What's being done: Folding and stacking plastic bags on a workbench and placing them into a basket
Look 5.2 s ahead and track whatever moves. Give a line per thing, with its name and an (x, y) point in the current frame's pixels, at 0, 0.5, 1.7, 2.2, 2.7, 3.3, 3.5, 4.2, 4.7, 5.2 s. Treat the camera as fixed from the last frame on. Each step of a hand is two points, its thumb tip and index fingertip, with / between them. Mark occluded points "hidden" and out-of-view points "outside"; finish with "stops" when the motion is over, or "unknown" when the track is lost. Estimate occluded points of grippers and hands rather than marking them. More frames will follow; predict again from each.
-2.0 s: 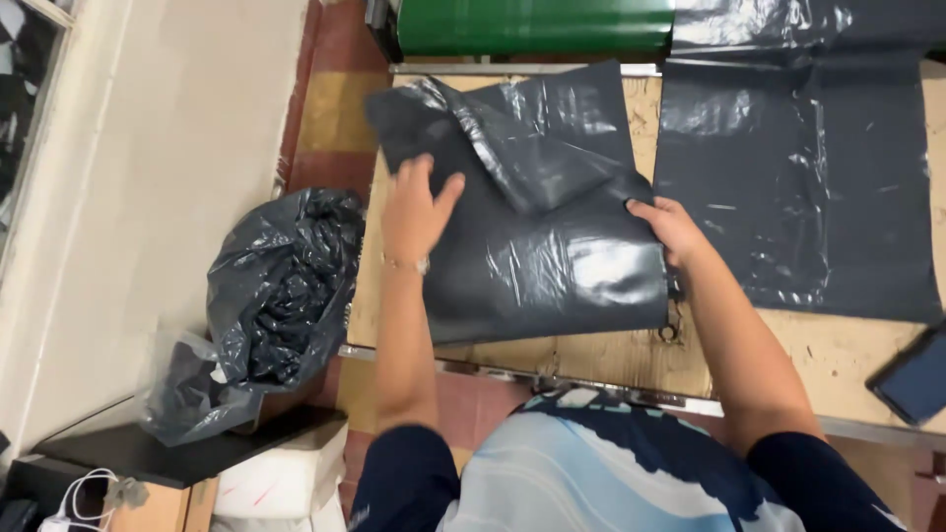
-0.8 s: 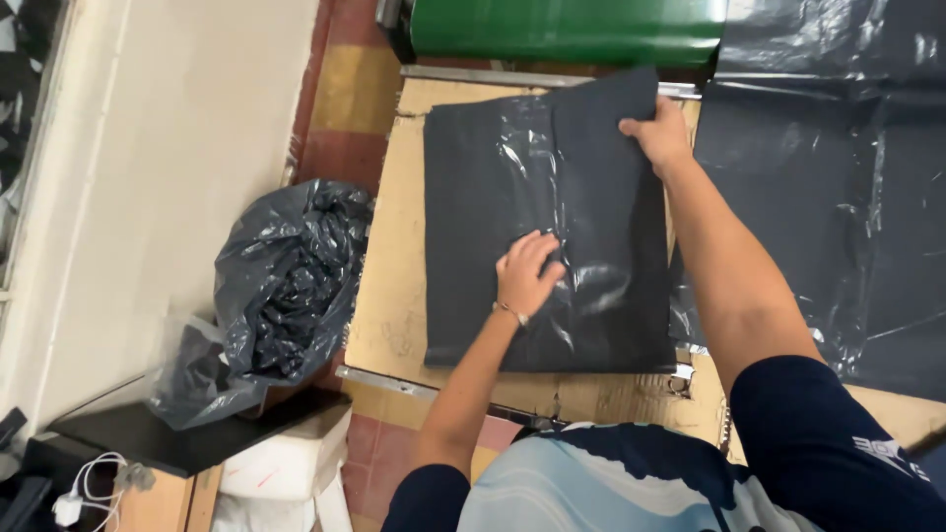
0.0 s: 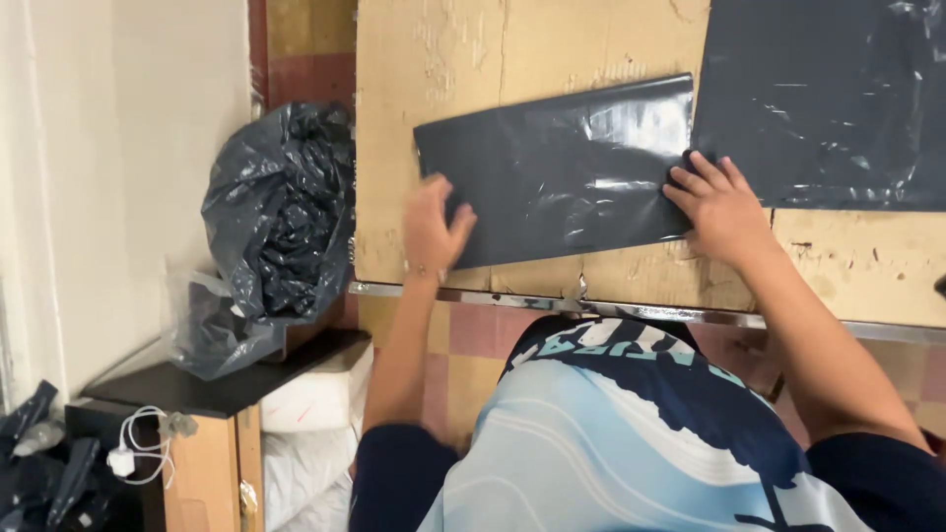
black plastic bag: (556, 171) (564, 204) (502, 185) stops
black plastic bag: (828, 96) (828, 96) (810, 18) outside (808, 208) (727, 92) (731, 89) (747, 78) (739, 179) (732, 166)
left hand: (465, 208)/(442, 181) (537, 291)/(524, 286) (782, 218)/(792, 145) (716, 167)/(738, 148) (774, 365)/(785, 339) (658, 9)/(628, 2) (660, 2)/outside (765, 48)/(775, 52) (647, 85)/(621, 74) (670, 234)/(667, 231)
right hand: (689, 236)/(666, 195) (542, 299)/(530, 283) outside outside outside outside outside outside outside/(941, 196) (906, 255)/(899, 205)

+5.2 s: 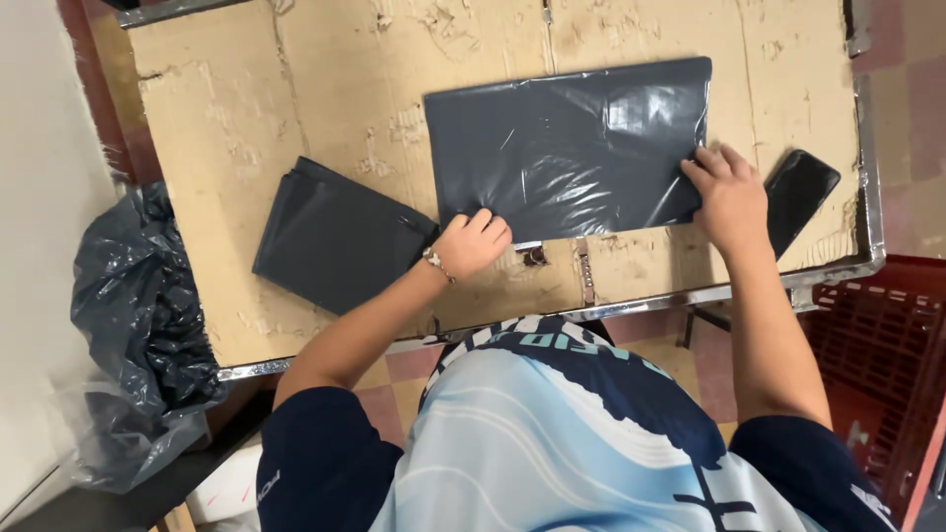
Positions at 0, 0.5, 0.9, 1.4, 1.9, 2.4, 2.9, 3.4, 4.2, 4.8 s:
black plastic bag: (569, 152) (631, 178) (662, 148) (686, 196) (350, 235) (352, 245) (645, 426) outside outside (865, 524)
left hand: (508, 237)/(505, 234) (629, 161)/(607, 182) (611, 118)/(585, 113) (592, 218)/(584, 196) (289, 212)/(266, 207) (317, 204)/(291, 196) (631, 421)/(641, 379) outside outside/(841, 522) outside/(787, 512)
right hand: (700, 209)/(682, 168) (609, 265)/(611, 265) (695, 209)/(680, 211) (694, 202)/(668, 222) (397, 265)/(396, 248) (422, 257)/(443, 208) (665, 403)/(670, 376) outside outside (872, 520)/(920, 494)

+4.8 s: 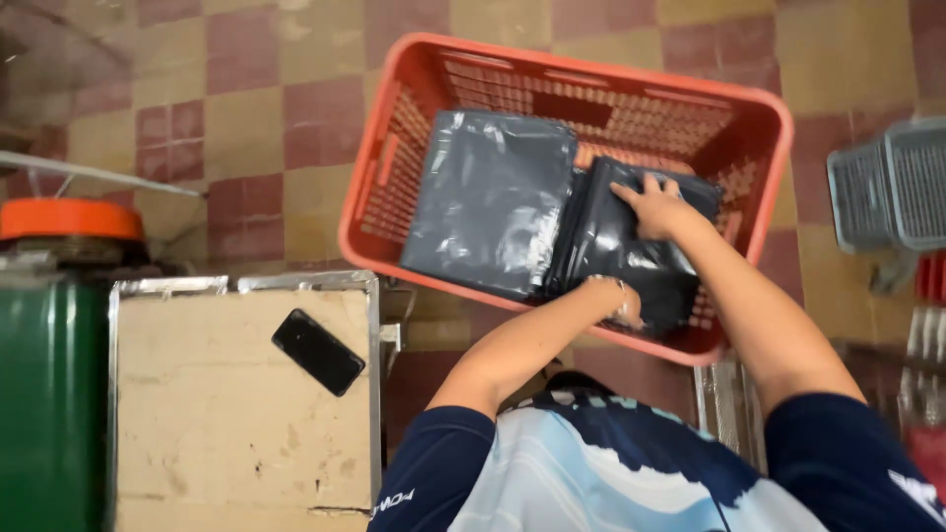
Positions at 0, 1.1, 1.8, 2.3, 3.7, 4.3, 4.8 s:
left hand: (648, 328)/(625, 315) outside outside outside outside outside outside
right hand: (641, 235)/(617, 188) (263, 523)/(240, 503) (266, 512)/(247, 493) (267, 511)/(247, 491) (263, 513)/(242, 492) (255, 491)/(248, 472) (139, 499)/(142, 489)

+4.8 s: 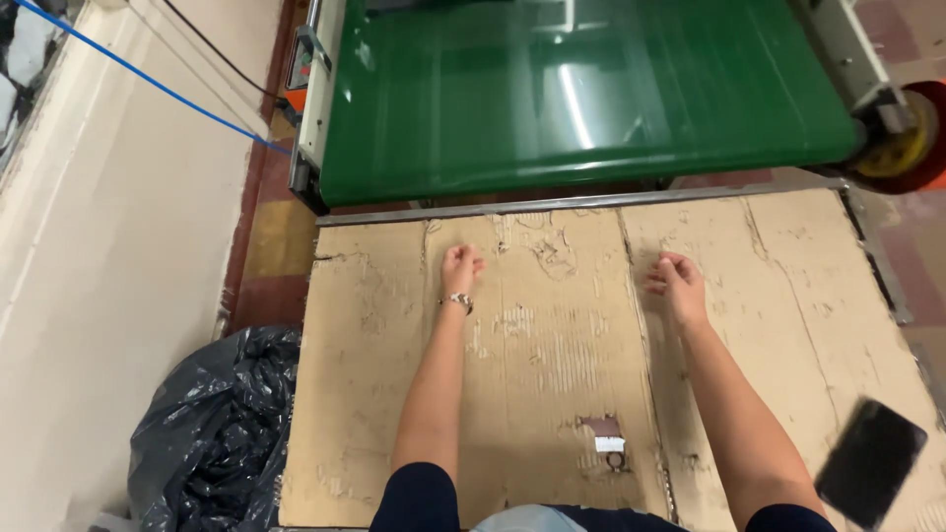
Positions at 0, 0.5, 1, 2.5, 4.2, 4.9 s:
black plastic bag: outside outside (446, 194) outside (479, 389) (480, 417)
black plastic bag: outside outside (677, 188) (665, 351) stops
left hand: (472, 243)/(468, 246) (448, 199)/(460, 203) (438, 285)/(431, 301) (257, 496)/(272, 495) (348, 341)/(382, 341) (456, 528)/(447, 523)
right hand: (663, 259)/(662, 255) (683, 183)/(664, 188) (682, 297)/(670, 309) (634, 440)/(634, 428) (589, 406)/(582, 405) (470, 514)/(456, 492)

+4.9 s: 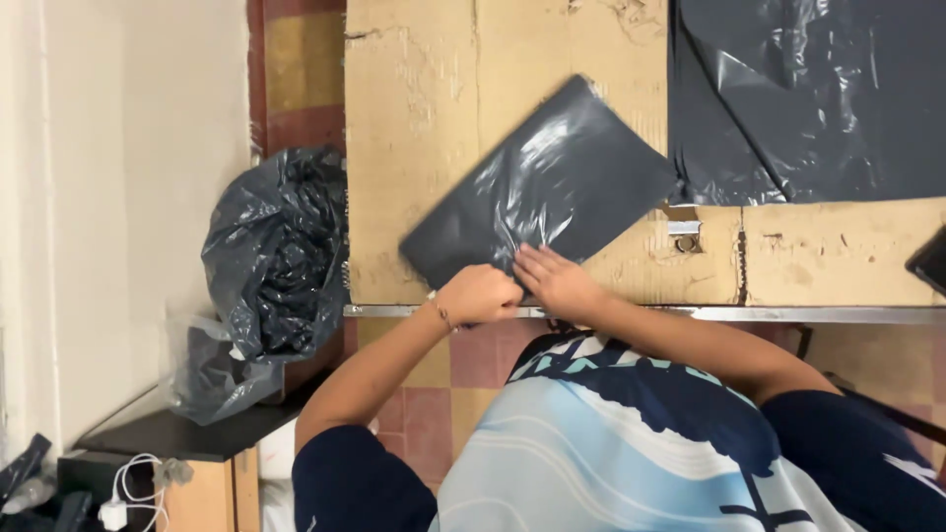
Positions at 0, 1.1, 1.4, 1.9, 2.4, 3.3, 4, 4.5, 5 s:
black plastic bag: (544, 189) (506, 180) stops
black plastic bag: (810, 98) (889, 28) (924, 17) outside outside (841, 6) outside (850, 82) (844, 109)
left hand: (515, 297)/(506, 294) (787, 107)/(820, 49) (738, 141)/(734, 122) (760, 176)/(767, 138) (769, 357)/(728, 334) (663, 31)/(641, 17) (755, 44)/(757, 29) (631, 71)/(625, 66) (673, 220)/(656, 204)
right hand: (529, 285)/(516, 266) (909, 128)/outside (916, 126)/outside outside outside outside outside (931, 191)/(919, 173) (866, 211)/(866, 185)

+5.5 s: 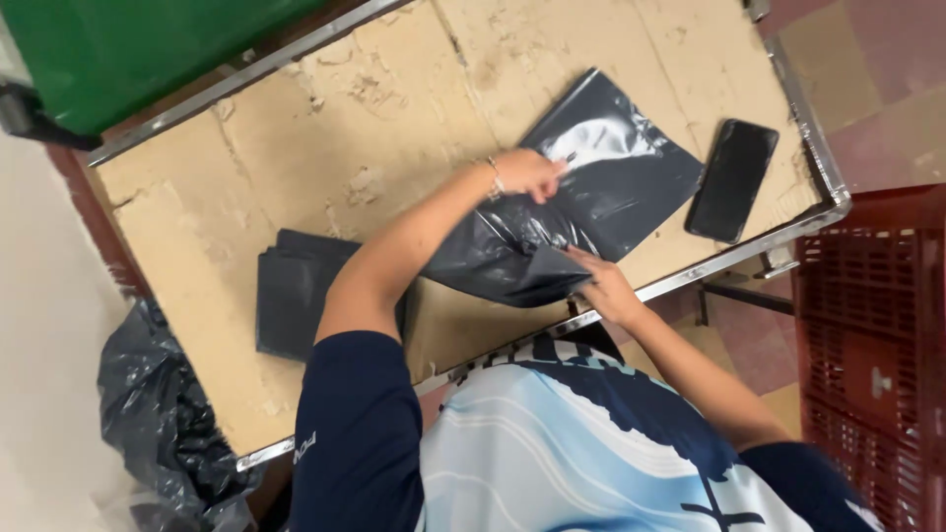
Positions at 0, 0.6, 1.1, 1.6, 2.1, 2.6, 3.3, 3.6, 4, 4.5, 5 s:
black plastic bag: (303, 293) (303, 293) (303, 293) (343, 297) (309, 326) hidden hidden hidden hidden hidden hidden
black plastic bag: (576, 192) (613, 168) (571, 209) (562, 231) (384, 262) (319, 299) (333, 314) (456, 338) outside outside outside
left hand: (556, 163)/(561, 190) (562, 135)/(530, 119) (477, 243)/(454, 228) (276, 294)/(267, 296) (229, 330)/(259, 296) (251, 310)/(237, 302) (307, 270)/(288, 256) (447, 320)/(422, 294) (892, 387)/(927, 327) (933, 446)/outside (903, 524)/(890, 482)
right hand: (567, 275)/(558, 258) (645, 217)/(635, 223) (619, 207)/(627, 173) (606, 230)/(607, 214) (432, 276)/(438, 260) (376, 314)/(378, 279) (359, 345)/(348, 277) (485, 332)/(482, 282) outside outside outside

